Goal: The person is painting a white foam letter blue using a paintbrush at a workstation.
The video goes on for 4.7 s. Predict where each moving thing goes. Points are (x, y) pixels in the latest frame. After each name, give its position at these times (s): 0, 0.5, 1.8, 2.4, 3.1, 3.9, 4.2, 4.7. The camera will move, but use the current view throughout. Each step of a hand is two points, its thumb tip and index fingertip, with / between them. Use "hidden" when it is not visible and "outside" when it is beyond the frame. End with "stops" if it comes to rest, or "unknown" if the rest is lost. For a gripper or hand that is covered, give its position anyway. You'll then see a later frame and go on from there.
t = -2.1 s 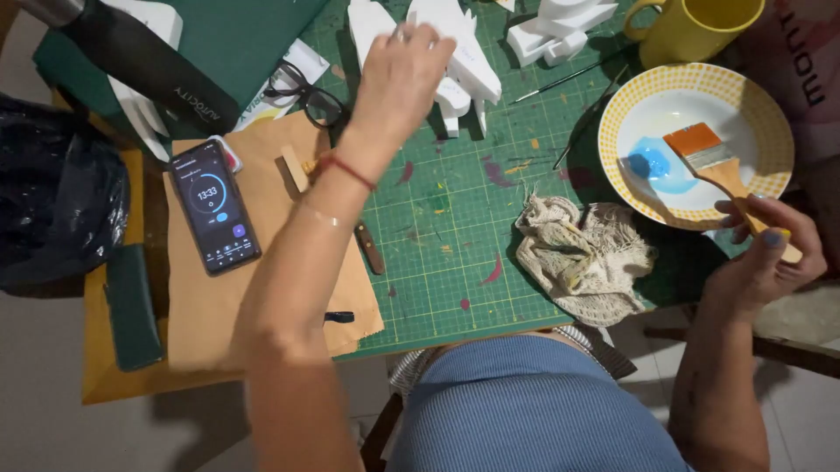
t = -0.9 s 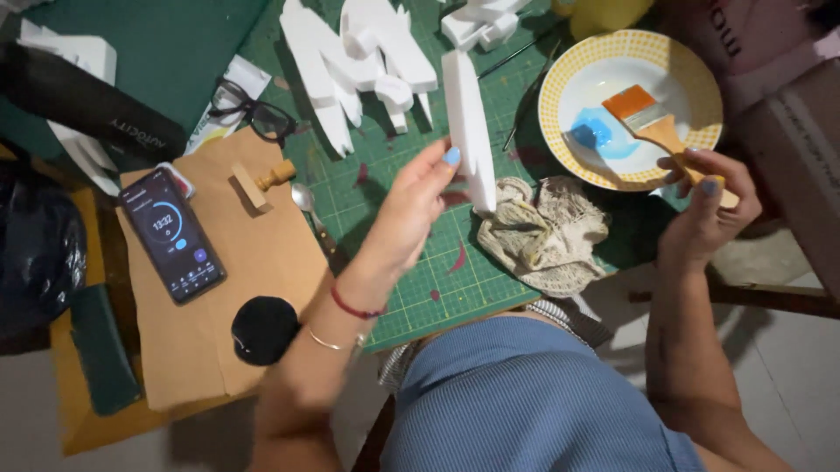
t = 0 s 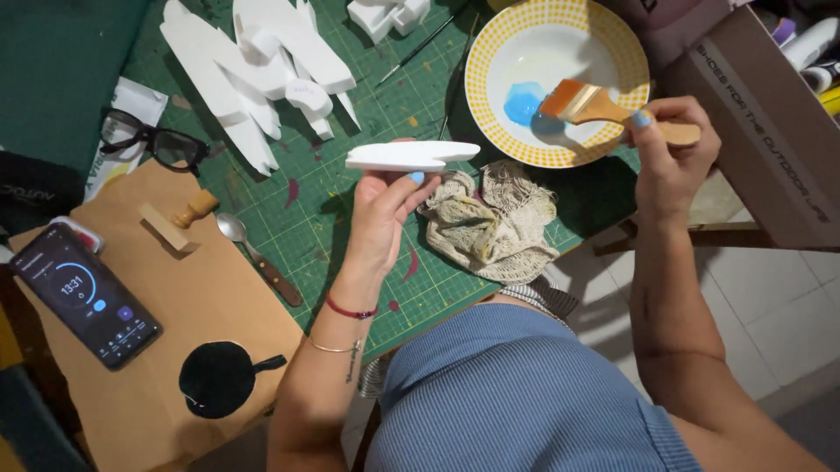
wide wooden paintbrush with orange bristles: (609, 110) (604, 115) (535, 185) (511, 191) (510, 184) (507, 223) (505, 170) (433, 259)
long narrow foam letter piece: (411, 155) (411, 155) (404, 174) (409, 185) (413, 187) (401, 172) (366, 202) (365, 199)
left hand: (419, 178)/(413, 143) (419, 178)/(412, 143) (416, 193)/(394, 165) (422, 203)/(398, 176) (425, 204)/(404, 176) (411, 190)/(389, 165) (380, 222)/(362, 188) (369, 222)/(355, 191)
right hand: (644, 112)/(640, 122) (632, 113)/(631, 118) (585, 220)/(566, 205) (557, 227)/(536, 213) (553, 219)/(536, 205) (568, 283)/(537, 247) (568, 217)/(559, 206) (483, 321)/(468, 290)

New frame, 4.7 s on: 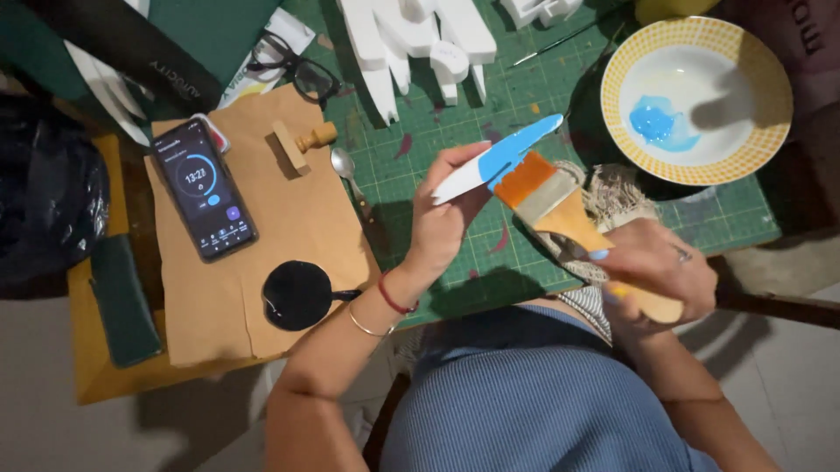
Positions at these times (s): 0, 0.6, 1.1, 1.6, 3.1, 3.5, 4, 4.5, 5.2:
wide wooden paintbrush with orange bristles: (571, 220) (524, 230) (538, 228) (534, 245) (595, 202) (608, 198) (642, 208) (610, 224) (610, 218)
left hand: (491, 183)/(486, 151) (494, 186)/(483, 149) (493, 184)/(484, 148) (485, 182)/(479, 148) (489, 186)/(484, 158) (485, 184)/(485, 153) (481, 184)/(488, 160) (483, 192)/(497, 173) (488, 197)/(496, 164)
right hand: (617, 285)/(594, 259) (545, 292)/(544, 260) (555, 293)/(555, 261) (559, 309)/(559, 280) (646, 233)/(626, 220) (660, 231)/(640, 216) (709, 241)/(687, 226) (672, 256)/(642, 238) (663, 270)/(635, 235)

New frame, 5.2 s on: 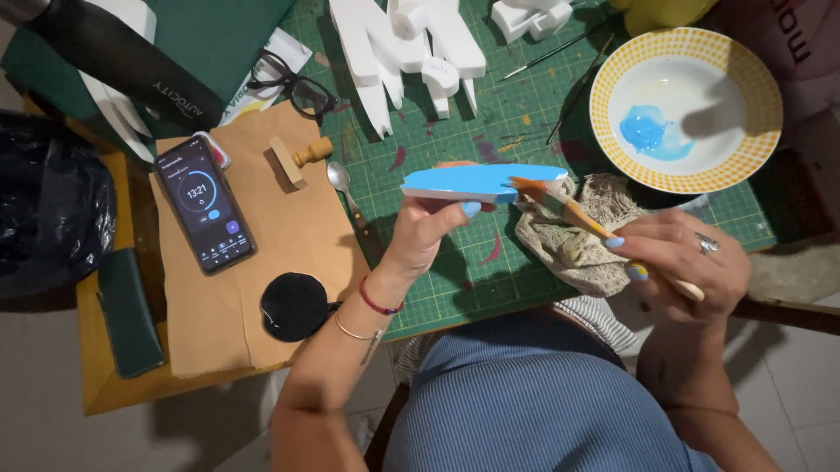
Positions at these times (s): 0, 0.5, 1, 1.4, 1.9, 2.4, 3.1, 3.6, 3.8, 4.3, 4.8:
wide wooden paintbrush with orange bristles: (591, 227) (618, 210) (737, 129) (708, 148) (717, 153) (579, 208) (577, 213) (611, 198) (622, 198) (607, 230) (602, 226)
long narrow foam letter piece: (483, 182) (476, 173) (470, 160) (467, 163) (466, 163) (466, 161) (466, 163) (457, 164) (456, 166) (460, 169) (475, 179)
left hand: (473, 206)/(481, 175) (470, 199)/(477, 167) (465, 183)/(471, 167) (463, 182)/(474, 168) (462, 185)/(468, 163) (465, 185)/(462, 161) (464, 188)/(460, 165) (444, 181)/(453, 164) (441, 182)/(454, 161) (449, 187)/(454, 168) (455, 203)/(471, 171)
right hand: (641, 278)/(616, 243) (660, 244)/(645, 232) (767, 162)/(783, 166) (744, 142)/(734, 156) (761, 154)/(752, 163) (568, 269)/(586, 250) (583, 267)/(588, 253) (658, 241)/(644, 225) (691, 232)/(663, 223) (666, 271)/(645, 253) (655, 265)/(640, 246)

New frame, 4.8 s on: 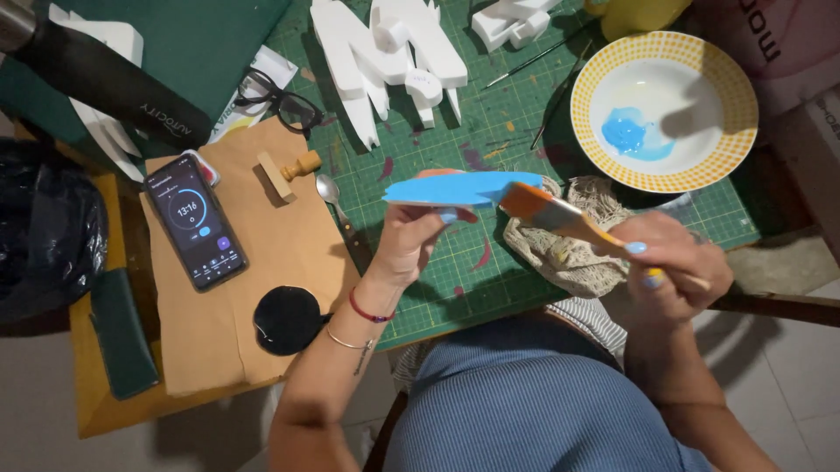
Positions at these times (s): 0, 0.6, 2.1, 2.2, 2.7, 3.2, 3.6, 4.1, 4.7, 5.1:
wide wooden paintbrush with orange bristles: (589, 231) (602, 251) (540, 233) (539, 232) (539, 232) (611, 223) (582, 218) (602, 206) (587, 226) (594, 234)
long narrow foam letter piece: (462, 189) (472, 211) (453, 186) (452, 183) (445, 176) (461, 183) (466, 191) (461, 187) (465, 185) (444, 167)
left hand: (443, 214)/(458, 181) (461, 225)/(466, 190) (437, 211)/(450, 192) (440, 208)/(448, 189) (437, 203)/(438, 175) (452, 206)/(454, 168) (459, 210)/(464, 175) (457, 211)/(457, 171) (460, 208)/(459, 173) (430, 187)/(441, 166)
right hand: (643, 267)/(628, 249) (655, 275)/(646, 261) (578, 261)/(574, 254) (573, 271)/(567, 259) (575, 269)/(565, 258) (661, 256)/(651, 251) (629, 256)/(611, 237) (643, 237)/(637, 218) (638, 261)/(631, 242) (642, 266)/(635, 249)

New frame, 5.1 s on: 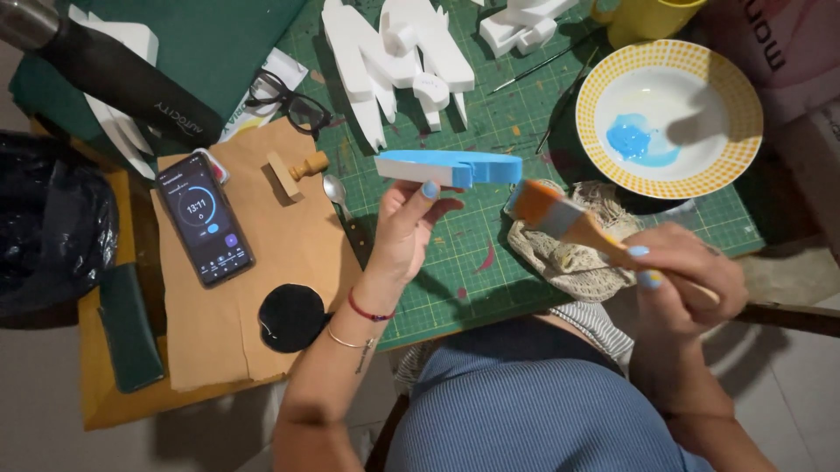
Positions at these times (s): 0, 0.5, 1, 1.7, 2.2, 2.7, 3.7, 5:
wide wooden paintbrush with orange bristles: (597, 236) (562, 226) (563, 220) (555, 234) (564, 227) (558, 234) (576, 216) (571, 210)
long narrow foam letter piece: (449, 168) (455, 172) (459, 174) (456, 169) (454, 170) (458, 170) (486, 153) (503, 147)
left hand: (436, 187)/(447, 167) (442, 190)/(451, 172) (448, 194)/(453, 174) (448, 190)/(452, 169) (444, 189)/(453, 172) (455, 194)/(449, 169) (460, 199)/(451, 164) (455, 191)/(461, 164)
right hand: (645, 268)/(639, 251) (606, 250)/(593, 235) (600, 242)/(592, 227) (595, 255)/(582, 240) (601, 247)/(591, 234) (597, 255)/(586, 244) (612, 241)/(607, 225) (600, 225)/(589, 219)

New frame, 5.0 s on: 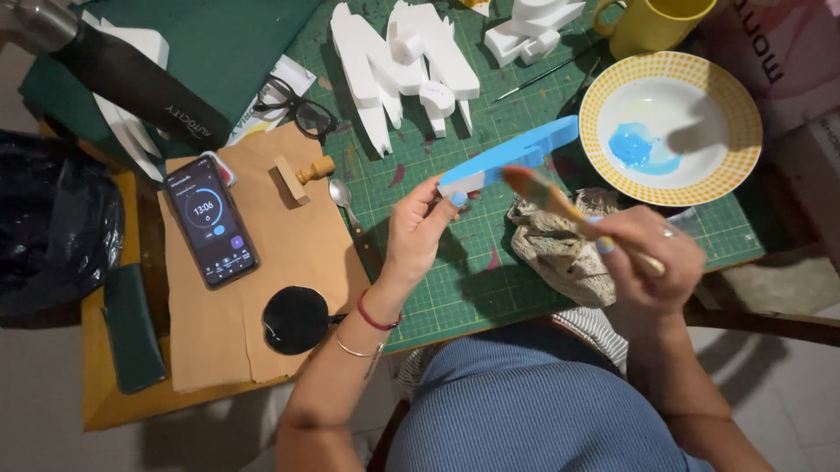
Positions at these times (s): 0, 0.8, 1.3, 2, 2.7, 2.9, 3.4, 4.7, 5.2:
wide wooden paintbrush with orange bristles: (575, 216) (555, 221) (586, 215) (660, 186) (656, 189) (631, 249) (665, 220) (621, 207) (566, 197)
long narrow foam letter piece: (508, 155) (510, 156) (510, 162) (539, 187) (540, 198) (541, 196) (540, 200) (403, 190) (452, 221)
left hand: (460, 197)/(466, 171) (462, 197)/(467, 166) (459, 201)/(466, 165) (493, 224)/(497, 215) (487, 229)/(503, 222) (495, 232)/(504, 222) (501, 240)/(502, 222) (422, 214)/(441, 209) (462, 249)/(475, 264)
right hand: (603, 232)/(592, 226) (580, 244)/(572, 236) (614, 238)/(606, 227) (756, 160)/(742, 174) (697, 208)/(666, 201) (649, 281)/(639, 270) (679, 236)/(665, 237) (686, 233)/(678, 212) (641, 168)/(612, 170)

